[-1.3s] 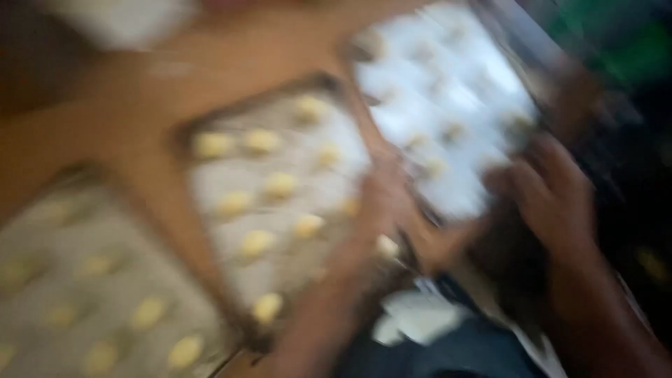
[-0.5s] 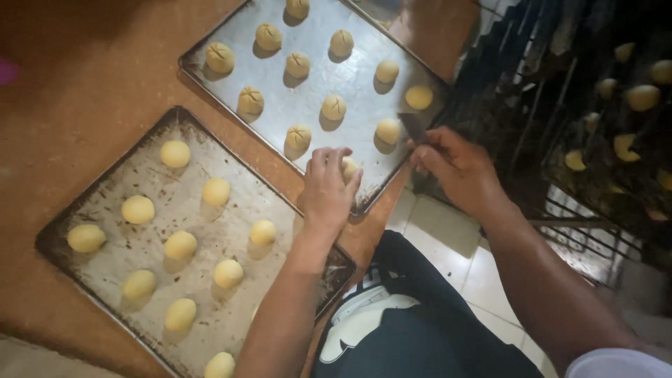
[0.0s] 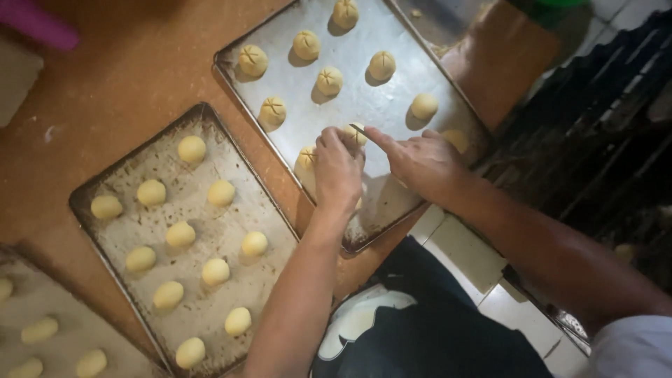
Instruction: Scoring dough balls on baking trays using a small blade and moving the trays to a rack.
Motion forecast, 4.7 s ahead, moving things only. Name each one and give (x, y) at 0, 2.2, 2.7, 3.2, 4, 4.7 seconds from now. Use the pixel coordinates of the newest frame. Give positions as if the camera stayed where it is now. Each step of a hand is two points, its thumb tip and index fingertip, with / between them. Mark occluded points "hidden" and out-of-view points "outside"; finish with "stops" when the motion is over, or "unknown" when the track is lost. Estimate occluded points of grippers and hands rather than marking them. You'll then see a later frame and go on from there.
small scoring blade: (359, 130) (488, 200) (529, 285) hidden hidden (411, 237)
right hand: (399, 155)/(369, 132) (497, 227)/(493, 202) (527, 299)/(517, 295) (532, 269)/(527, 268) (477, 286)/(475, 283) (412, 249)/(414, 252)

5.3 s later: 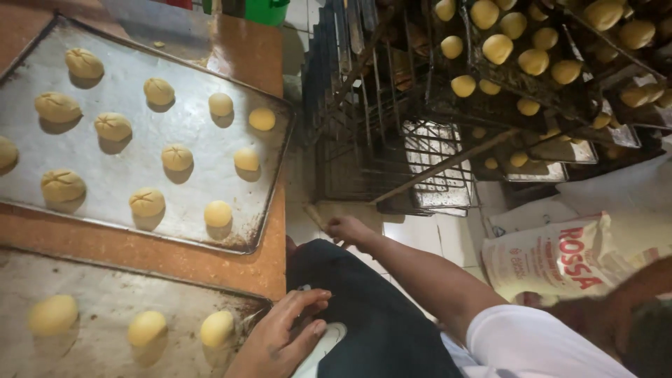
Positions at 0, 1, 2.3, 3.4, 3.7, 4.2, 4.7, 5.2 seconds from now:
small scoring blade: (316, 218) (229, 85) (238, 76) (271, 96) (292, 108) (263, 93) (246, 85) (264, 127)
yellow dough ball: (262, 119) (262, 119) (262, 119) (266, 114) (266, 111) (258, 113) (250, 109) (256, 113)
left hand: (328, 319)/(333, 293) (232, 121)/(206, 107) (217, 101)/(204, 90) (273, 119)/(255, 115) (266, 116)/(253, 105) (263, 116)/(249, 107) (260, 116)/(245, 110) (264, 169)/(238, 151)
right hand: (331, 226)/(330, 228) (258, 93)/(228, 74) (264, 81)/(230, 65) (302, 119)/(273, 90) (321, 129)/(291, 102) (301, 116)/(270, 88) (286, 110)/(256, 81) (305, 144)/(272, 122)

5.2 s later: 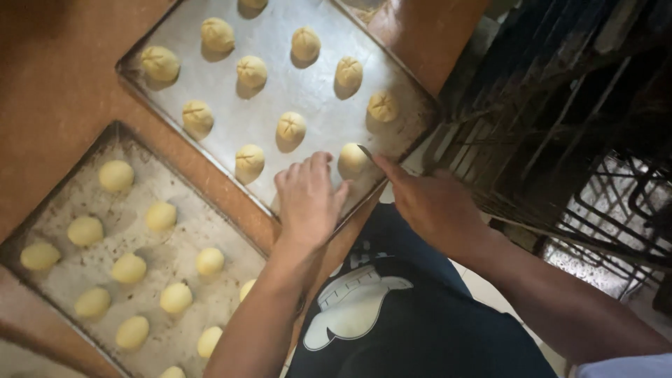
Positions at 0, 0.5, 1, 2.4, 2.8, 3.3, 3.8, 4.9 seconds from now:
small scoring blade: (366, 152) (359, 166) (342, 144) (291, 205) (313, 211) (306, 215) (277, 191) (405, 107)
yellow dough ball: (291, 127) (291, 127) (291, 127) (291, 127) (291, 127) (291, 127) (291, 127) (271, 121)
yellow dough ball: (349, 72) (349, 72) (349, 72) (349, 72) (349, 72) (349, 72) (349, 72) (344, 86)
yellow dough ball: (383, 106) (383, 106) (383, 106) (383, 106) (383, 106) (383, 106) (383, 106) (367, 129)
yellow dough ball: (353, 156) (349, 154) (348, 147) (330, 155) (330, 155) (330, 155) (330, 155) (308, 158)
yellow dough ball: hidden hidden hidden (295, 200) (292, 199) (291, 198) (289, 193) (248, 190)
left hand: (350, 184)/(333, 156) (346, 168)/(336, 156) (341, 165)/(330, 154) (302, 216)/(278, 207) (290, 210)/(276, 197) (287, 210)/(274, 197) (298, 209)/(277, 200) (313, 210)/(311, 206)
right hand: (401, 192)/(378, 152) (390, 200)/(364, 162) (376, 186)/(351, 148) (334, 241)/(303, 209) (345, 242)/(317, 210) (340, 233)/(309, 205) (326, 213)/(286, 193) (429, 129)/(423, 100)

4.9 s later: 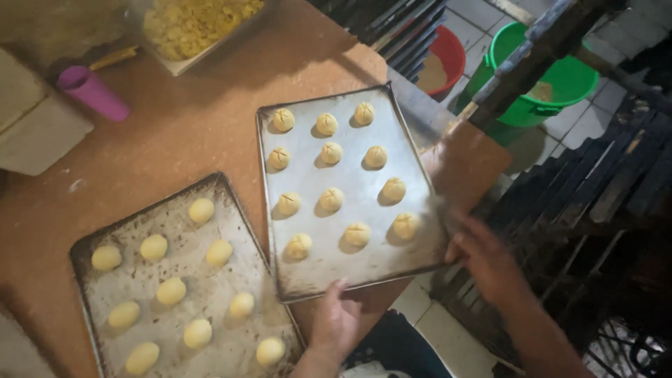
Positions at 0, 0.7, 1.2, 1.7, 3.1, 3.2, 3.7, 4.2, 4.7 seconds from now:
small scoring blade: (441, 215) (442, 188) (407, 161) hidden hidden (425, 105) (204, 193) (180, 199) (178, 195)
shiny metal baking tray: (341, 189) (287, 92) (328, 82) (371, 72) hidden hidden hidden hidden hidden
yellow dough ball: (331, 200) (270, 101) (300, 95) (331, 88) hidden hidden hidden hidden hidden
yellow dough ball: (394, 190) (346, 112) (388, 88) (435, 60) hidden hidden hidden hidden hidden
yellow dough ball: (404, 226) (345, 157) (374, 162) (408, 168) hidden hidden hidden hidden hidden
yellow dough ball: (357, 234) (287, 142) (315, 133) (346, 125) hidden hidden hidden hidden hidden
yellow dough ball: (298, 247) (215, 138) (240, 121) (266, 105) hidden hidden hidden hidden hidden
yellow dough ball: (201, 210) (201, 210) (201, 210) (201, 210) (201, 210) (201, 210) (201, 210) (188, 203) (180, 201)
left hand: (346, 280)/(345, 276) (258, 193)/(255, 178) unknown
right hand: (459, 236)/(455, 214) (452, 209)/(451, 186) (414, 173)/(409, 160) (421, 191)/(413, 187) (470, 156)/(456, 151) (440, 131)/(427, 129) (227, 202)/(209, 184) (212, 204)/(184, 197) (214, 191)/(188, 192)

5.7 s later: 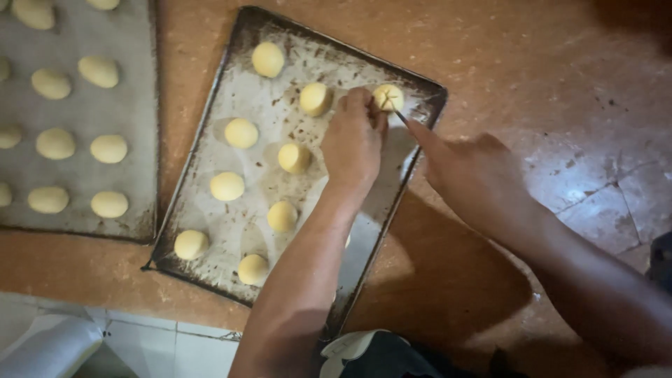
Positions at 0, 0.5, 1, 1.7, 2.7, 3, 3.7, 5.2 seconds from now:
small scoring blade: (401, 117) (314, 101) (326, 106) (321, 90) (256, 48) (274, 60) (262, 46) (228, 130)
yellow dough ball: (387, 99) (386, 112) stops
yellow dough ball: (315, 99) (320, 95) (329, 91) (325, 88) stops
yellow dough ball: (268, 59) (268, 59) (268, 59) (268, 59) (268, 60) (271, 54) (260, 45) (274, 50)
left hand: (386, 115)/(368, 102) (321, 120)/(295, 104) (311, 109)/(300, 90) (320, 107)/(300, 79) (275, 80)/(251, 65) (260, 70)/(256, 49) (262, 59)/(245, 42) (241, 141)/(219, 128)
right hand: (435, 160)/(410, 122) (352, 138)/(328, 109) (364, 142)/(339, 121) (370, 125)/(336, 94) (293, 90)/(265, 49) (315, 95)/(287, 61) (309, 74)/(281, 44) (276, 167)/(250, 138)

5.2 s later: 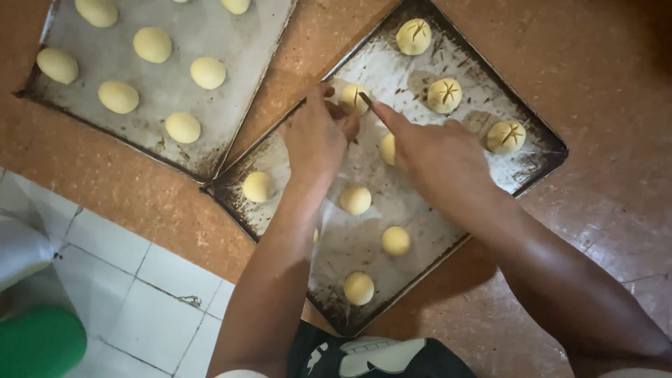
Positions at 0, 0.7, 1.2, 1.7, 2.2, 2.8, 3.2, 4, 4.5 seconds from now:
small scoring blade: (366, 100) (362, 85) (418, 137) (400, 140) (397, 130) (399, 126) (501, 186) (453, 179) (471, 205)
left hand: (353, 115)/(336, 94) (355, 106)/(330, 80) (369, 139)/(360, 123) (393, 162)/(379, 147) (393, 157)/(377, 143) (398, 154)/(380, 136) (396, 161)/(384, 136) (448, 204)/(435, 193) (451, 209)/(433, 184)
right hand: (401, 153)/(381, 115) (410, 128)/(374, 90) (447, 182)/(428, 143) (428, 195)/(411, 154) (424, 176)/(411, 146) (427, 168)/(411, 138) (515, 230)/(508, 184) (481, 234)/(471, 194) (499, 255)/(498, 223)

